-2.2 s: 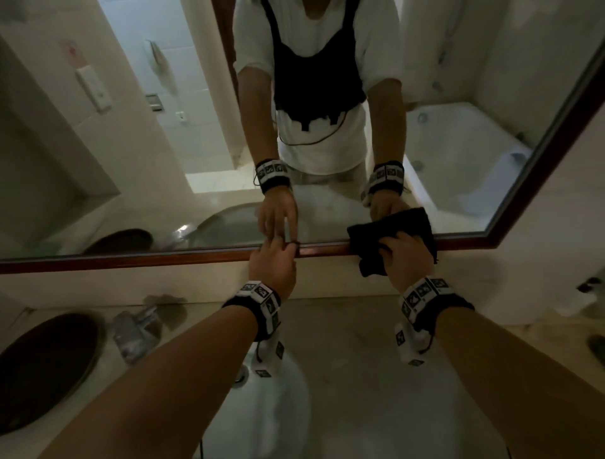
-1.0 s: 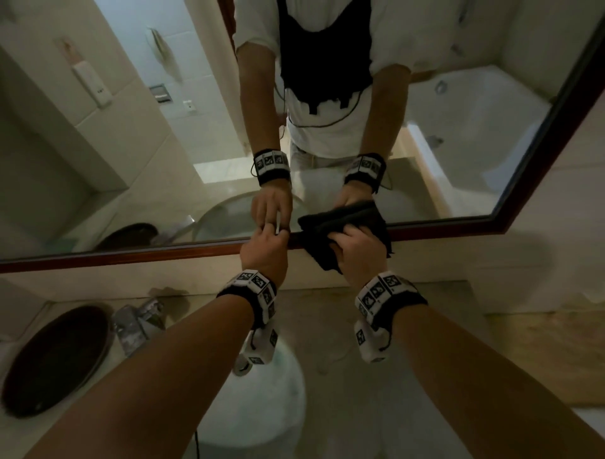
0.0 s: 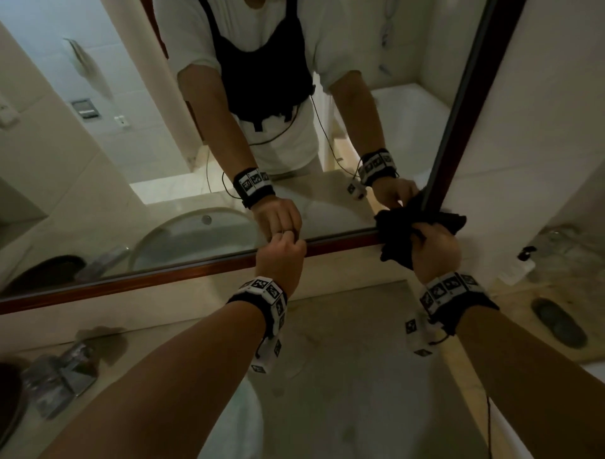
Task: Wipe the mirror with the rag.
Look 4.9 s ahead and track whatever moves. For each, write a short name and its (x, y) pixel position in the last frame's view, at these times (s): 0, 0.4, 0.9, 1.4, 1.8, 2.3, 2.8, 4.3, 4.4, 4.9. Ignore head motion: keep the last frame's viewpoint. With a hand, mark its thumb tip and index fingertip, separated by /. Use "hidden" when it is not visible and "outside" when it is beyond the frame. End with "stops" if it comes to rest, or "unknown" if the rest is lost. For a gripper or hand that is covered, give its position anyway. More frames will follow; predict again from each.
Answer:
black rag: (414, 235) (393, 239) (361, 242) (375, 239) (426, 229) (424, 223) (438, 197) (465, 112) (475, 91) outside
left hand: (286, 269)/(293, 266) (292, 255)/(296, 249) (293, 268)/(294, 263) (289, 271)/(295, 266) (314, 256)/(307, 247) (311, 207)/(322, 168) (309, 172)/(316, 142) (308, 79)/outside (305, 61)/outside outside
right hand: (416, 235)/(413, 230) (393, 238)/(393, 230) (362, 242)/(360, 235) (374, 236)/(372, 234) (420, 224)/(417, 220) (419, 226)/(421, 219) (430, 204)/(429, 196) (454, 128)/(448, 125) (464, 102)/(456, 99) outside

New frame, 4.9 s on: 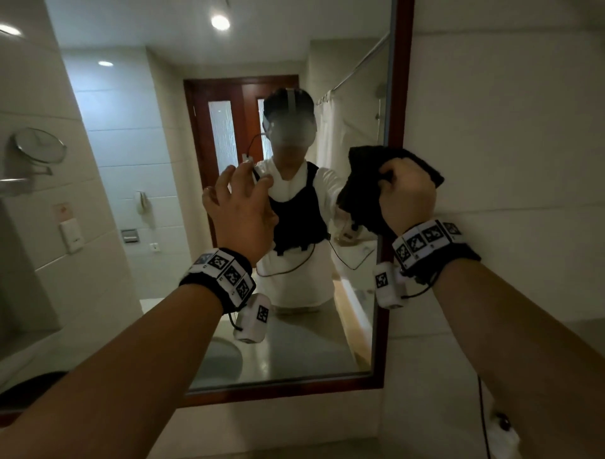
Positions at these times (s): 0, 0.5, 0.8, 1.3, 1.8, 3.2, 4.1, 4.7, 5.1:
black rag: (389, 180) (388, 217) (390, 196) (392, 83) (389, 146) outside (390, 153) (384, 240) (386, 244)
left hand: (271, 220)/(268, 185) (270, 220)/(269, 179) (271, 196)/(263, 160) (270, 171)/(264, 123) (266, 159)/(265, 118) (268, 129)/(260, 82) (292, 189)/(299, 147) (307, 217)/(310, 166) (308, 265)/(314, 227)
right hand: (389, 181)/(382, 175) (383, 220)/(378, 222) (387, 203)/(380, 203) (395, 85)/(389, 77) (390, 140)/(385, 139) outside (390, 151)/(386, 150) (380, 242)/(380, 245) (389, 239)/(388, 249)

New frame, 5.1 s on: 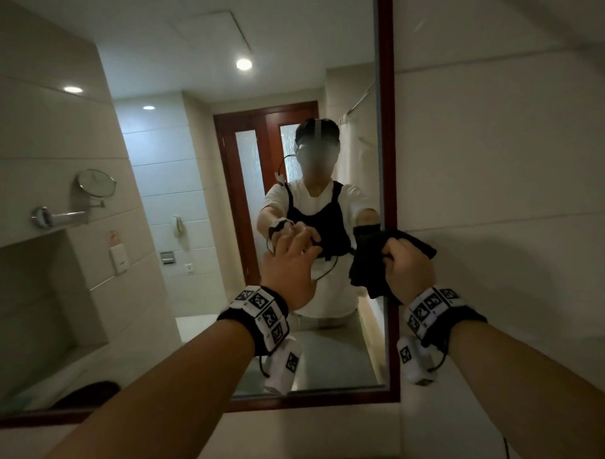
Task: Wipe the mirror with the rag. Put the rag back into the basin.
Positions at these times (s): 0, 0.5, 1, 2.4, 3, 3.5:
black rag: (388, 257) (282, 322) outside outside outside outside
left hand: (315, 278)/(320, 244) (245, 324)/(240, 290) outside outside outside outside
right hand: (389, 253)/(389, 262) (291, 312)/(288, 307) outside outside outside outside

